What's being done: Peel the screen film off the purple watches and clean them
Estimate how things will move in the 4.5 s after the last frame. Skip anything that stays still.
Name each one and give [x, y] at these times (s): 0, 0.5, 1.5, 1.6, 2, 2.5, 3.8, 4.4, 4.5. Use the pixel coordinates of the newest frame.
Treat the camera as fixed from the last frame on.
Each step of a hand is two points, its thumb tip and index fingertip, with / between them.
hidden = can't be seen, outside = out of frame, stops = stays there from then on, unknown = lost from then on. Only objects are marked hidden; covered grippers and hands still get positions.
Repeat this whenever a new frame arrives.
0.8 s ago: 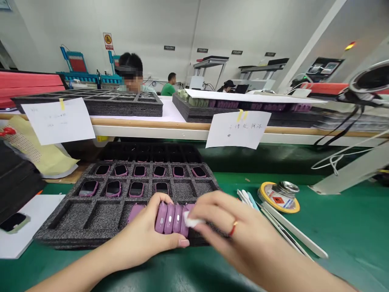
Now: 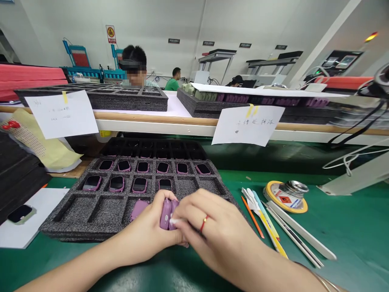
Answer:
purple watch: hidden hidden [189, 218] [187, 217] [188, 218] [194, 220] [194, 224] [189, 229] [188, 225]
purple watch: hidden hidden [180, 216] [179, 214] [179, 215] [185, 219] [186, 223] [180, 227] [179, 225]
purple watch: [174, 213] [174, 209] [171, 216] [169, 215] [171, 215] [176, 219] [176, 216] [170, 226] [169, 228]
purple watch: [166, 214] [165, 216] [162, 216] [161, 216] [161, 215] [166, 219] [167, 217] [161, 225] [160, 229]
small white wipe: [173, 221] [173, 229] hidden hidden hidden hidden hidden hidden hidden
left hand: [189, 237]/[177, 206] [190, 239]/[179, 206] [195, 237]/[174, 203] [194, 234]/[174, 197] [194, 229]/[179, 197] [193, 247]/[184, 205] [185, 223]/[185, 212] [198, 245]/[184, 201] [198, 246]/[187, 206]
right hand: [179, 216]/[176, 224] [180, 217]/[177, 224] [192, 247]/[192, 183] [172, 239]/[170, 179] [166, 229]/[168, 176] [166, 238]/[173, 172] [167, 234]/[177, 175] [166, 253]/[173, 199] [179, 287]/[182, 185]

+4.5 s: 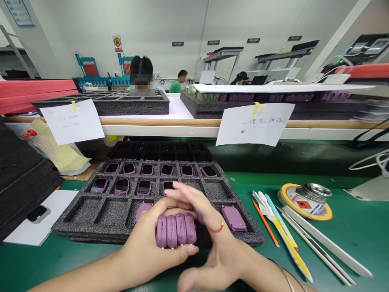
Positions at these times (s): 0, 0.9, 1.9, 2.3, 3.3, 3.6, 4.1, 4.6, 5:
purple watch: [190, 229] [195, 227] [177, 215] [175, 222] [173, 225] [173, 226] [177, 227] stops
purple watch: [181, 229] [186, 228] [165, 215] [161, 219] [158, 222] [158, 224] [162, 225] stops
purple watch: [171, 231] [176, 232] [157, 216] [154, 219] [151, 221] [151, 222] [155, 224] stops
purple watch: [162, 231] [167, 237] [150, 216] [147, 218] [145, 220] [145, 222] stops
clear screen film: hidden hidden [177, 214] [191, 191] [169, 189] [168, 189] [170, 189] [191, 171] [181, 225]
left hand: [200, 250]/[190, 209] [194, 242]/[195, 214] [170, 205]/[185, 208] [164, 212]/[185, 210] [161, 207]/[189, 218] [161, 210]/[189, 220] [164, 210]/[186, 215] [165, 213]/[184, 210] [165, 214]/[181, 209]
right hand: [177, 291]/[181, 188] [168, 260]/[166, 181] [180, 223]/[185, 223] [208, 205]/[215, 208] [172, 241]/[172, 201] [172, 241]/[174, 201] [190, 207]/[174, 207] [206, 203]/[187, 193] [207, 237]/[183, 235]

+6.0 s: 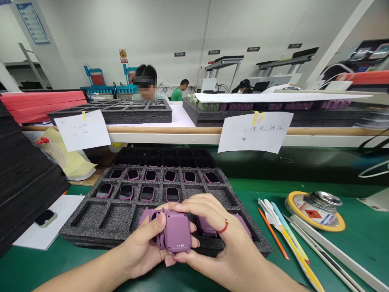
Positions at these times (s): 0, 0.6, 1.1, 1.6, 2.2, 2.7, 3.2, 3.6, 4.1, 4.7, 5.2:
purple watch: [177, 232] [211, 190] [219, 197] stops
purple watch: [163, 233] [165, 224] [175, 226] [174, 224] [173, 228] [174, 230] [174, 229] [181, 236] [177, 229] [195, 194] [195, 194]
purple watch: [158, 227] [155, 231] [161, 233] [162, 233] [159, 235] [160, 236] [160, 236] [166, 232] [161, 233] [164, 226] [175, 224]
purple watch: [151, 227] [149, 234] [154, 235] [155, 235] [152, 236] hidden hidden hidden hidden [153, 233] [162, 236]
clear screen film: hidden [165, 223] [175, 226] [174, 224] [171, 195] [184, 185] hidden hidden hidden hidden hidden
clear screen film: hidden hidden hidden hidden hidden hidden hidden hidden hidden [164, 226] [176, 225]
left hand: [165, 209]/[186, 221] [164, 205]/[183, 207] [171, 201]/[187, 216] [170, 201]/[183, 218] [167, 201]/[186, 217] [166, 202]/[186, 215] [167, 201]/[184, 215] [175, 212]/[182, 226] [171, 207]/[189, 227] [171, 208]/[180, 221] [173, 201]/[185, 222]
right hand: [177, 248]/[173, 210] [209, 195]/[205, 184] [198, 216]/[196, 201] [182, 230]/[184, 234] [172, 251]/[173, 208] [183, 235]/[187, 190] unknown

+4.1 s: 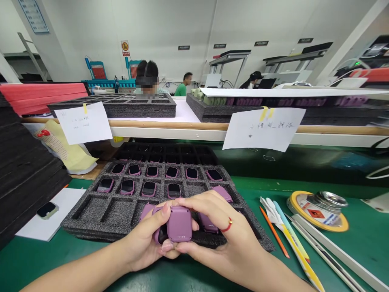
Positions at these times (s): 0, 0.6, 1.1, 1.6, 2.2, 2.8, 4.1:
purple watch: [180, 225] [198, 191] stops
purple watch: [163, 229] [166, 221] [178, 220] [178, 224] [178, 226] [177, 222] [178, 223]
purple watch: hidden [155, 229] [163, 231] stops
clear screen film: hidden [166, 221] [178, 221] [191, 200] [175, 191] [202, 182] [178, 222]
left hand: [174, 202]/[192, 223] [174, 204]/[182, 217] [176, 196]/[187, 218] [172, 199]/[194, 213] [171, 197]/[190, 221] [170, 194]/[190, 210] [172, 197]/[188, 211]
right hand: [176, 240]/[177, 204] [199, 189]/[193, 179] [181, 233]/[187, 236] [201, 218]/[202, 210] [174, 241]/[176, 206] [205, 213]/[200, 203] [185, 239]/[178, 236]

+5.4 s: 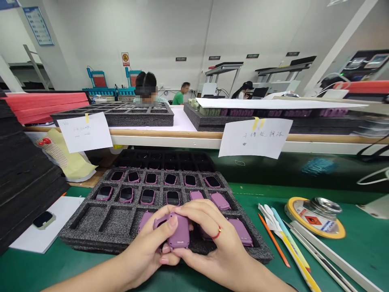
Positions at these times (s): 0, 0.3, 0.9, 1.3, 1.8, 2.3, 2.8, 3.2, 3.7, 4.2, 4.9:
purple watch: [179, 231] [155, 214] [148, 217] [116, 220] stops
purple watch: [160, 225] [144, 213] [163, 221] [176, 227] [180, 230] [177, 225] stops
clear screen film: hidden hidden hidden [177, 229] [180, 223] [173, 198] [186, 197] [189, 207] [179, 222] [176, 223] hidden
left hand: [177, 213]/[183, 217] [164, 205]/[164, 204] [164, 203]/[163, 214] [173, 201]/[189, 224] [178, 204]/[194, 216] [174, 199]/[196, 217] [173, 200]/[195, 216] [172, 201]/[194, 215] [174, 203]/[190, 219] [173, 203]/[185, 219] [172, 197]/[179, 214]
right hand: [174, 244]/[175, 211] [180, 230]/[176, 200] [184, 226]/[177, 218] [172, 246]/[178, 236] [188, 218]/[192, 223] [171, 246]/[174, 205] [185, 227]/[189, 193] [198, 215]/[197, 215] [192, 228]/[186, 228] [181, 241]/[175, 231] [176, 238]/[176, 207]

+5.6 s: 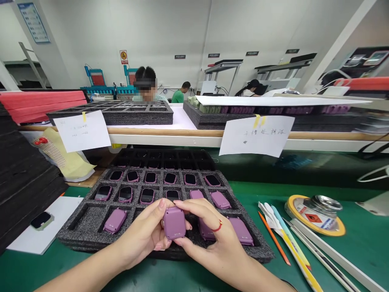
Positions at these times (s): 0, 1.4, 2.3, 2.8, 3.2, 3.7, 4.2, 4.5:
purple watch: [174, 223] [85, 218] stops
purple watch: [172, 195] [173, 197] [176, 207] [178, 215] [175, 219] [201, 196] [183, 211] [200, 224]
purple watch: [147, 195] [147, 195] [145, 195] [171, 215] [168, 220] [192, 195] [176, 210] [192, 221]
purple watch: [125, 194] [125, 194] [125, 194] [125, 194] [125, 190] [149, 193] [168, 209] [183, 220]
purple watch: [103, 193] [103, 193] [101, 194] [105, 186] [122, 191] [151, 201] [161, 207] [174, 219]
left hand: [171, 197]/[181, 212] [87, 213]/[94, 208] [100, 190]/[101, 192] [110, 184]/[108, 187] [135, 193]/[130, 189] [162, 181]/[166, 184] [185, 200]/[188, 200] [182, 197]/[199, 203]
right hand: [180, 231]/[176, 205] [173, 202]/[166, 194] [141, 203]/[145, 194] [173, 227]/[168, 206] [172, 236]/[167, 205] [189, 208]/[189, 182] [177, 227]/[175, 186] [177, 232]/[179, 187]

